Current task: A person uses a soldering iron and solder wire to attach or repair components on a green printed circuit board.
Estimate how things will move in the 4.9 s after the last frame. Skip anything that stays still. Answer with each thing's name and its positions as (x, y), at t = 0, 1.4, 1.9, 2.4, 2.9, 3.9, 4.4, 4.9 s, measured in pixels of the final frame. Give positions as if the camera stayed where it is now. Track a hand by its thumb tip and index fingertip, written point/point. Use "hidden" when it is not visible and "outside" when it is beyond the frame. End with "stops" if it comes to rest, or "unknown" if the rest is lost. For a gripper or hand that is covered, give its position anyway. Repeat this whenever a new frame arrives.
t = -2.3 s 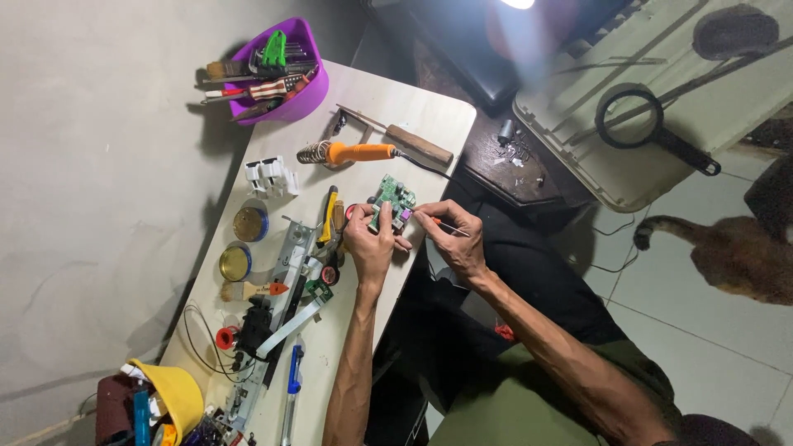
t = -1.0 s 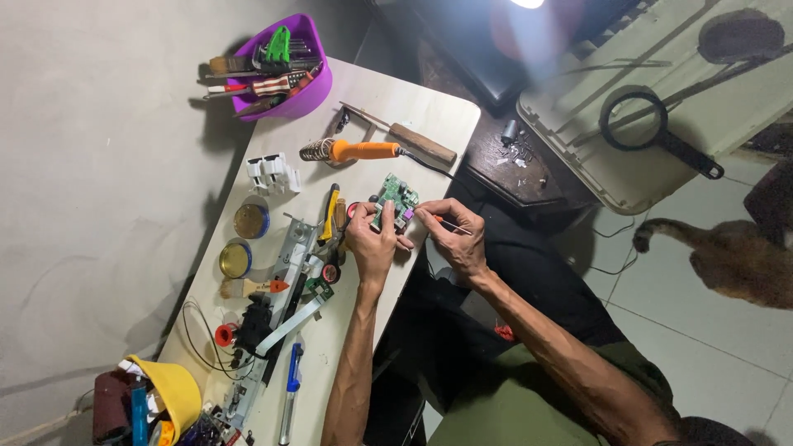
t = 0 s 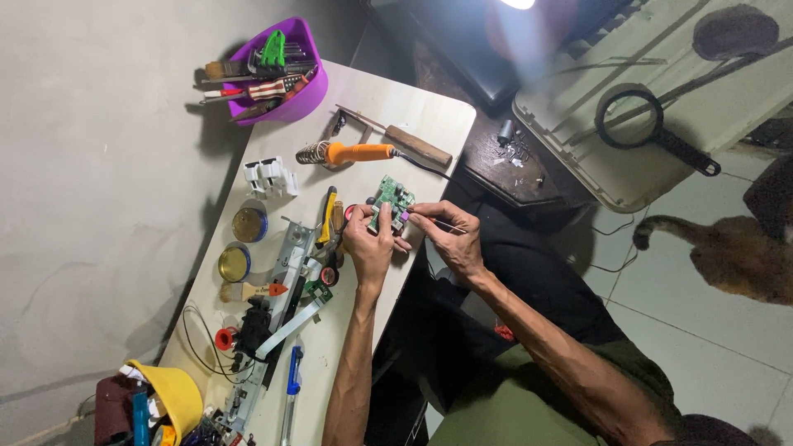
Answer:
right hand: (409, 216)/(413, 209) (425, 216)/(429, 215) stops

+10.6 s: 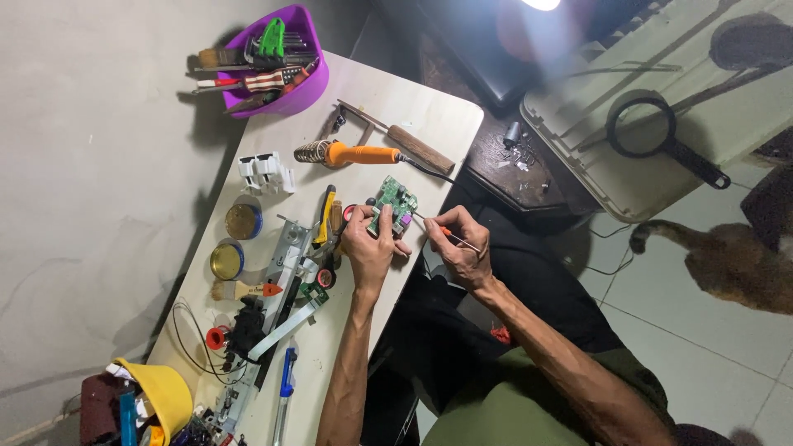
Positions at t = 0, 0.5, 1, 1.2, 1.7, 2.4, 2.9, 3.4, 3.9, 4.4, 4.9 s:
green printed circuit board: (393, 206) (392, 205) (394, 207) (394, 206) (393, 207) (392, 207) (394, 208) (397, 213) (403, 223) stops
thin metal tool with orange grip: (446, 232) (446, 231) (447, 232) (446, 232) (450, 232) (447, 228) (479, 233) (475, 233) (472, 236) stops
left hand: (389, 206)/(390, 219) (388, 206)/(389, 219) (389, 206)/(389, 218) (388, 206)/(388, 218) (389, 207)/(389, 220) (388, 208)/(389, 219) (388, 210)/(389, 218) (382, 219)/(383, 220) (404, 225)/(400, 222) (397, 223)/(395, 223) (397, 223)/(394, 225)
right hand: (427, 221)/(431, 223) (428, 221)/(431, 222) (429, 220)/(432, 222) (429, 220)/(433, 223) (428, 222)/(432, 221) (428, 221)/(433, 219) (486, 208)/(463, 233) (450, 214)/(437, 234) (445, 212)/(435, 231) (439, 216)/(433, 236) (440, 218)/(431, 239)

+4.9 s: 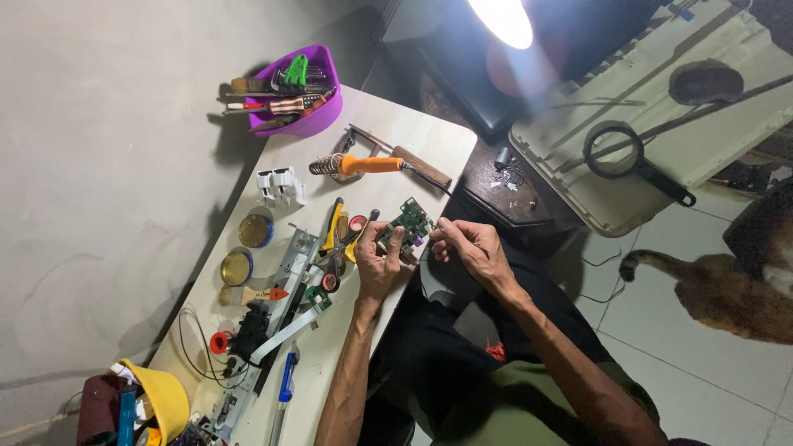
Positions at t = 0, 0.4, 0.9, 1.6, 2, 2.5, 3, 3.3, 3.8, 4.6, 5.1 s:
green printed circuit board: (406, 225) (396, 220) (393, 217) (402, 226) (404, 224) (401, 220) (402, 221) (404, 222) (405, 222) (431, 244) (426, 241)
left hand: (399, 228)/(396, 231) (385, 224)/(388, 231) (380, 223)/(384, 231) (403, 226)/(405, 230) (395, 228)/(395, 231) (394, 223)/(396, 231) (400, 221)/(401, 229) (400, 220)/(403, 228) (393, 220)/(396, 227) (417, 259)/(425, 248) (437, 270)/(402, 218)
right hand: (438, 221)/(430, 241) (441, 221)/(432, 242) (441, 222)/(431, 241) (438, 223)/(426, 239) (438, 228)/(427, 237) (440, 236)/(429, 233) (437, 241)/(434, 229) (433, 238)/(430, 226) (431, 238)/(428, 228) (456, 223)/(441, 245) (446, 246)/(438, 235)

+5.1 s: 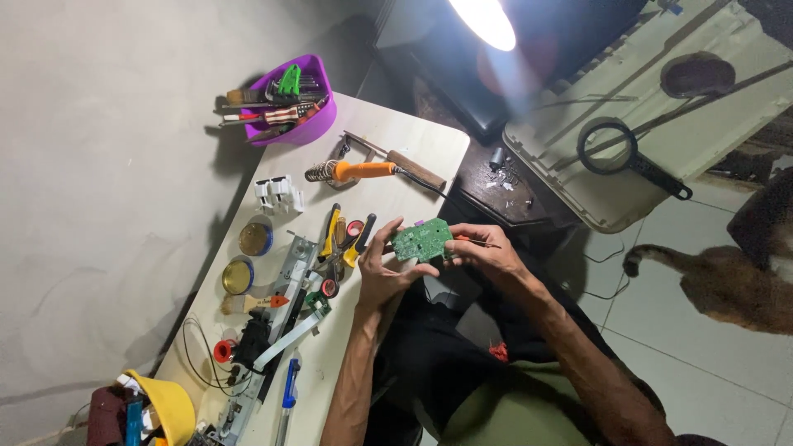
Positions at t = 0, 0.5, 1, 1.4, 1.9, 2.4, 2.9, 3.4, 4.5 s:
green printed circuit board: (421, 240) (411, 240) (409, 231) (406, 231) stops
thin metal tool with orange grip: (465, 239) (454, 236) (462, 226) (449, 236) (441, 240) (432, 241) (429, 238) stops
left hand: (433, 268)/(397, 218) (410, 236)/(411, 229) (400, 226)/(400, 221) (399, 224)/(399, 220) (398, 224)/(397, 218) stops
right hand: (442, 244)/(433, 234) (435, 239)/(426, 228) (448, 229)/(446, 214) (433, 232)/(430, 224) (424, 234)/(423, 229) (421, 238)/(421, 235) stops

